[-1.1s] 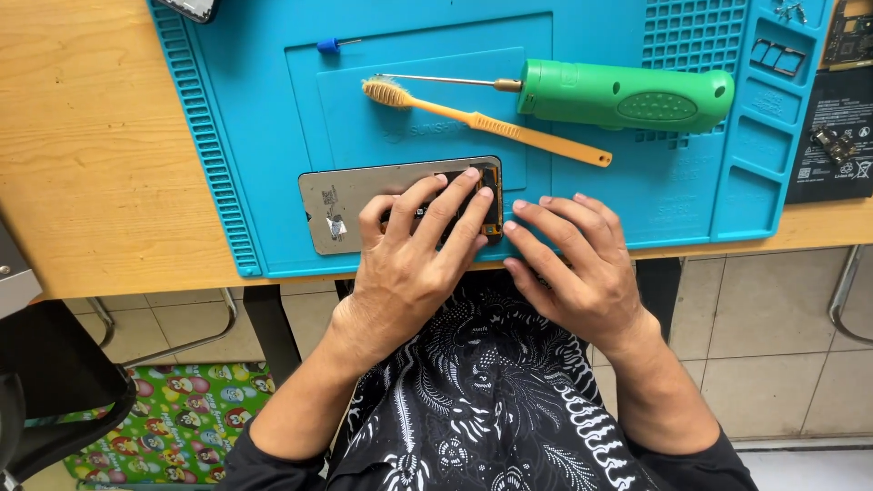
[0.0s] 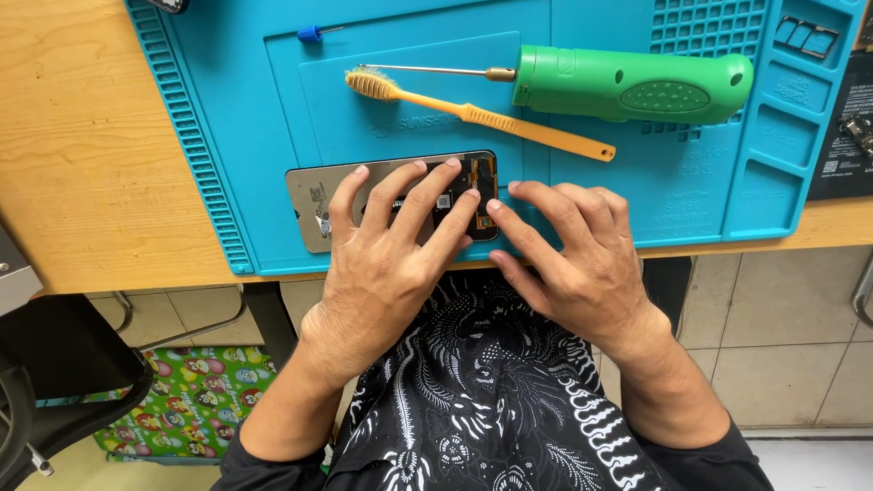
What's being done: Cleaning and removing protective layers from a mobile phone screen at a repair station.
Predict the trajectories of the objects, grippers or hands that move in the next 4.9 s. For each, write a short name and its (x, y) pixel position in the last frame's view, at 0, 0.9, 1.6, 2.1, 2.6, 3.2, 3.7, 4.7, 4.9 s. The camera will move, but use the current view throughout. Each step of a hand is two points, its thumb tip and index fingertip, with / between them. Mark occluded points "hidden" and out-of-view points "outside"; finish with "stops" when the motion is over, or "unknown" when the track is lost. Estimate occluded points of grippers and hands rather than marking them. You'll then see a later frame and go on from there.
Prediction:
phone display panel with flex cable: (393, 202) (393, 202) (390, 217) (389, 266) (438, 462) outside outside (433, 484) (436, 474)
left hand: (473, 222)/(470, 196) (462, 240)/(442, 154) (455, 240)/(446, 163) (460, 273)/(420, 272) (431, 482)/(382, 452) outside outside (407, 466)/(414, 410) (420, 443)/(418, 395)
right hand: (492, 244)/(494, 205) (491, 244)/(490, 211) (492, 246)/(491, 218) (494, 300)/(501, 249) (450, 454)/(436, 427) outside/(434, 471) outside/(448, 460) (470, 393)/(469, 387) (465, 389)/(485, 394)

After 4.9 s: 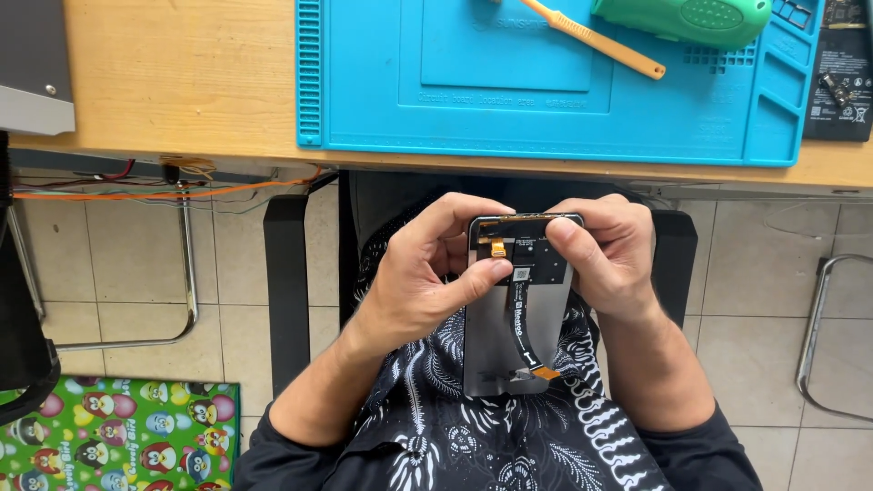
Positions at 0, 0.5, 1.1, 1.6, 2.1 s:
phone display panel with flex cable: (518, 306) (510, 283) (506, 293) (506, 295) (485, 114)
left hand: (508, 266)/(510, 217) (508, 271)/(507, 212) (495, 248)/(502, 244) (501, 243)/(502, 240) (400, 98)/(407, 109)
right hand: (554, 218)/(557, 254) (551, 224)/(544, 245) (542, 250)/(515, 262) (528, 235)/(517, 261) (479, 82)/(463, 78)

